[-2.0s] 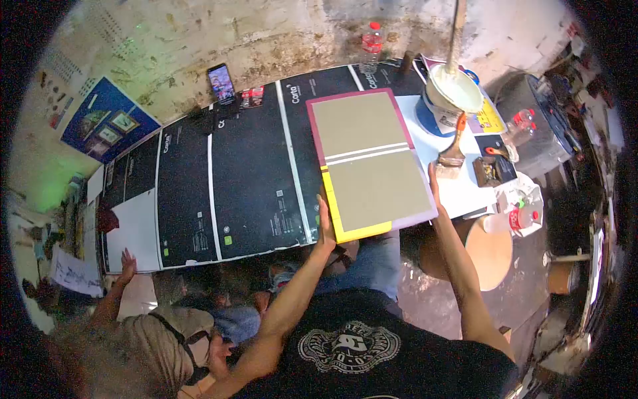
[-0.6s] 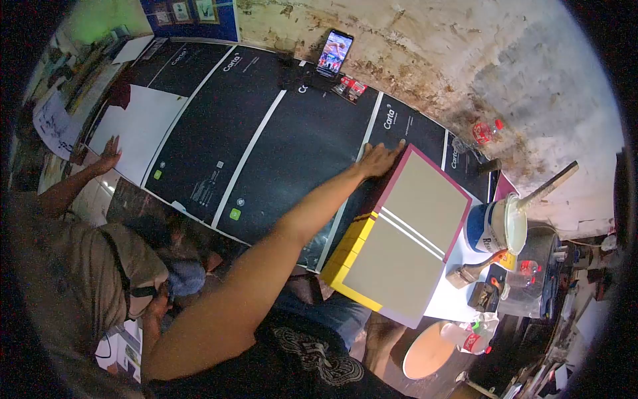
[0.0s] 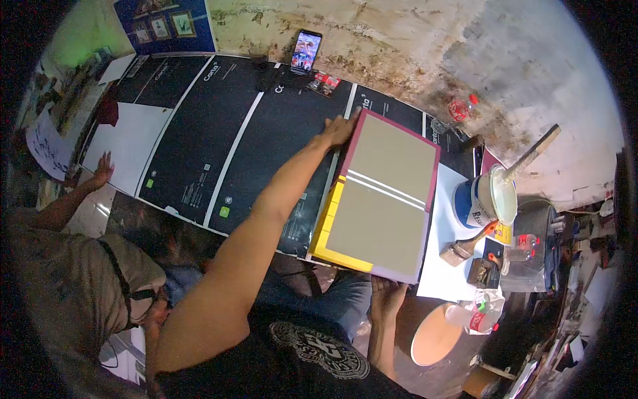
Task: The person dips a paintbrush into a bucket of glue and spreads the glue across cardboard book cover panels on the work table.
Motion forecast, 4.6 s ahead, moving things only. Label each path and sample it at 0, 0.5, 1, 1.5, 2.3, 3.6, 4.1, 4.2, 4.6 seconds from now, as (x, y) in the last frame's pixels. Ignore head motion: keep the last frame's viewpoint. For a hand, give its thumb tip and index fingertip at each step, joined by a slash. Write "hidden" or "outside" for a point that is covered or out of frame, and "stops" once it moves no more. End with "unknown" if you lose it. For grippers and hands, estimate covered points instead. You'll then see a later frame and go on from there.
stack of cardboard book covers: (383, 195) (381, 198) (382, 205) (384, 206) (388, 210) (381, 200) stops
left hand: (356, 124)/(358, 110) (310, 203)/(337, 181) (304, 211)/(334, 189) (313, 213)/(337, 194) (330, 264)/(326, 234) (302, 98)/(304, 83) (300, 101)/(299, 92) (306, 107)/(304, 102) (343, 134)/(338, 129)
right hand: (411, 277)/(396, 265) (458, 263)/(436, 237) (450, 253)/(425, 228) (440, 244)/(419, 225) (408, 285)/(413, 278) (429, 219)/(425, 207) (435, 222)/(431, 211) (430, 217)/(426, 205) (430, 219)/(426, 208)

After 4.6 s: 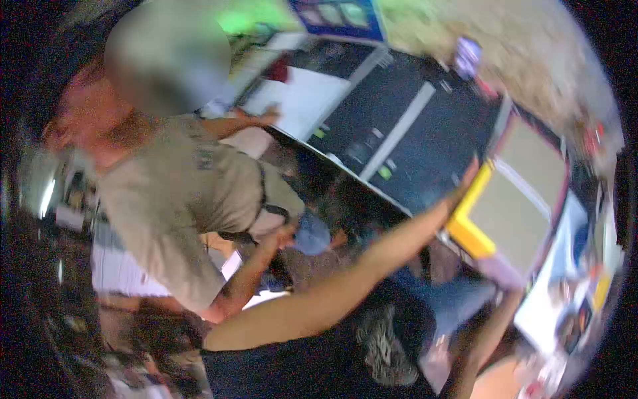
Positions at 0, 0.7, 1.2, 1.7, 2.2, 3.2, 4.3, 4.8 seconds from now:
orange-handled paintbrush: (561, 292) (561, 292) (561, 292) (561, 292) (574, 283) hidden hidden hidden
left hand: (496, 134)/(493, 130) (478, 160)/(493, 171) (478, 168)/(499, 182) (462, 183)/(482, 196) (436, 204)/(454, 209) (356, 231)/(360, 219) (348, 139)/(366, 145) (352, 142)/(371, 145)
right hand: (550, 247)/(549, 237) (546, 246)/(544, 237) (545, 256)/(547, 244) (542, 264)/(535, 248) (589, 278)/(587, 289) unknown

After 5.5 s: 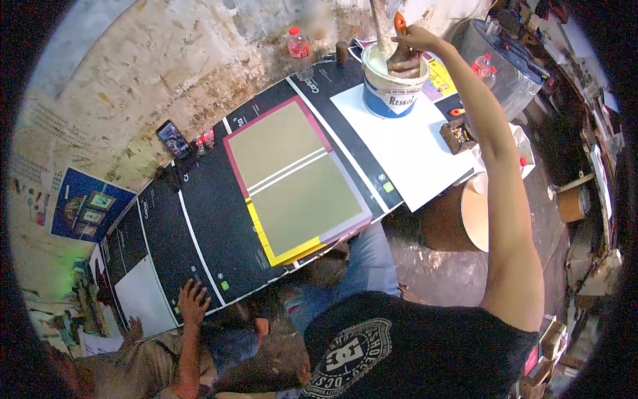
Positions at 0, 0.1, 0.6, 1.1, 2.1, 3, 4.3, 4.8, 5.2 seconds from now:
orange-handled paintbrush: (403, 52) (406, 43) (410, 31) (402, 39) (409, 26) (359, 25) (334, 188) (343, 172) (323, 133)
left hand: (184, 293)/(194, 282) (187, 295)/(196, 283) (187, 295)/(194, 282) (197, 304)/(202, 292) (268, 218)/(266, 218) (236, 228)/(251, 224) (239, 239)/(247, 234) (236, 236)/(251, 235) (246, 233)/(258, 234)
right hand: (392, 33)/(404, 38) (396, 26)/(407, 32) (403, 14)/(412, 24) (383, 17)/(398, 27) (402, 24)/(400, 22) (334, 32)/(350, 24) (322, 204)/(313, 201) (319, 188)/(333, 183) (306, 150)/(315, 141)

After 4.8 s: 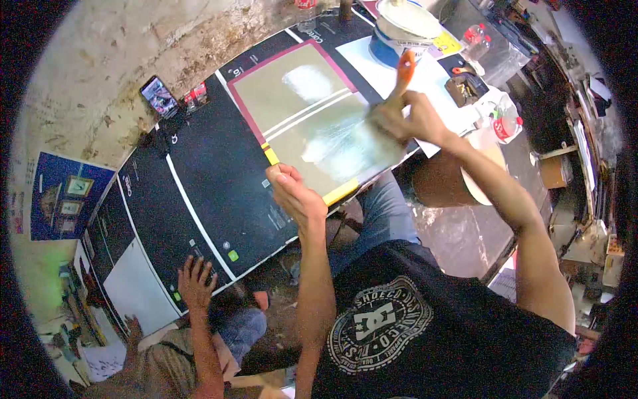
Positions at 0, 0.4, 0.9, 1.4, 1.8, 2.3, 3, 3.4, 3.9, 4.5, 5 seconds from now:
orange-handled paintbrush: (395, 103) (372, 64) (301, 17) (313, 47) (328, 25) (271, 32) (235, 63) (262, 53) (301, 33) (300, 10) (252, 47)
left hand: (278, 171)/(291, 173) (296, 163)/(302, 169) (298, 159)/(302, 168) (289, 159)/(301, 173) (299, 155)/(303, 167) (296, 161)/(299, 163) (302, 162)/(297, 164) (301, 163)/(297, 163) (297, 161)/(295, 167) (296, 159)/(298, 162) (302, 164)/(300, 164)
right hand: (381, 113)/(389, 111) (361, 75)/(366, 70) (295, 23)/(300, 20) (311, 34)/(308, 31) (330, 28)/(331, 27) (272, 30)/(268, 30) (233, 59)/(229, 57) (256, 45)/(257, 41) (301, 29)/(298, 26) (296, 10)/(297, 9) (257, 49)/(254, 43)

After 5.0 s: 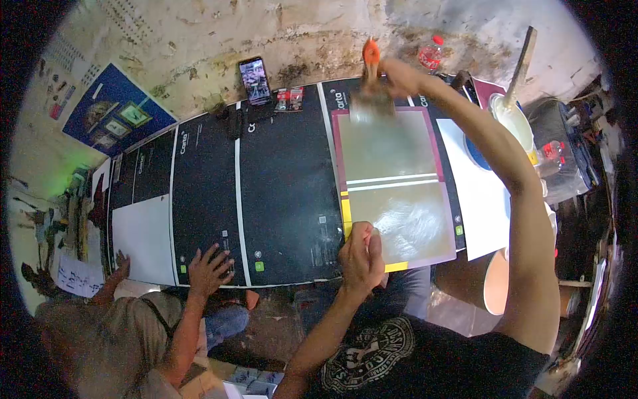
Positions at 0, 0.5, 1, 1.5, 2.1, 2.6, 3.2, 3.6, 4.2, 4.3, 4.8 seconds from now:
orange-handled paintbrush: (372, 88) (387, 45) (342, 190) (374, 176) (352, 249) (360, 286) (387, 227) (379, 269) (379, 324) (408, 280) (440, 241)
left hand: (375, 234)/(372, 232) (268, 197)/(296, 188) (406, 92)/(384, 124) (407, 99)/(386, 123) (414, 106)/(382, 125) (410, 106)/(389, 115) (417, 115)/(386, 126) (415, 112)/(388, 122) (408, 101)/(384, 108) (411, 104)/(385, 109) (416, 110)/(389, 108)
right hand: (376, 93)/(374, 84) (379, 54)/(382, 49) (352, 196)/(343, 182) (377, 186)/(372, 170) (359, 252)/(354, 243) (367, 287)/(352, 279) (396, 233)/(383, 217) (387, 278)/(370, 258) (390, 320)/(378, 311) (413, 285)/(403, 271) (442, 240)/(432, 230)

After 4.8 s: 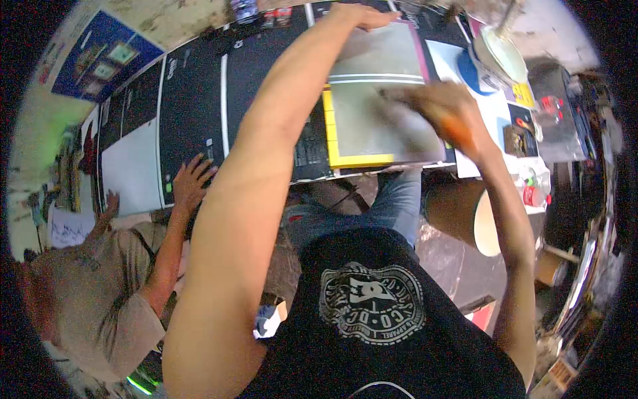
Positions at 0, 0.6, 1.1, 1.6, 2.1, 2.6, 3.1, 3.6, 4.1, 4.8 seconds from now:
orange-handled paintbrush: (424, 112) (412, 102) (447, 119) (453, 146) (410, 120) (453, 83) outside outside outside (481, 62)
left hand: (400, 15)/(374, 18) (399, 21)/(370, 15) (399, 23)/(365, 20) (395, 23)/(365, 17) (357, 174)/(342, 152) (385, 148)/(369, 127) (385, 152)/(369, 130) (385, 146)/(367, 126) (380, 152)/(363, 130) (375, 149)/(363, 134)
right hand: (426, 111)/(414, 100) (425, 113)/(417, 103) (458, 131)/(448, 122) (466, 148)/(457, 141) (401, 114)/(411, 118) (461, 81)/(459, 78) (429, 0)/outside outside outside (472, 55)/(475, 56)

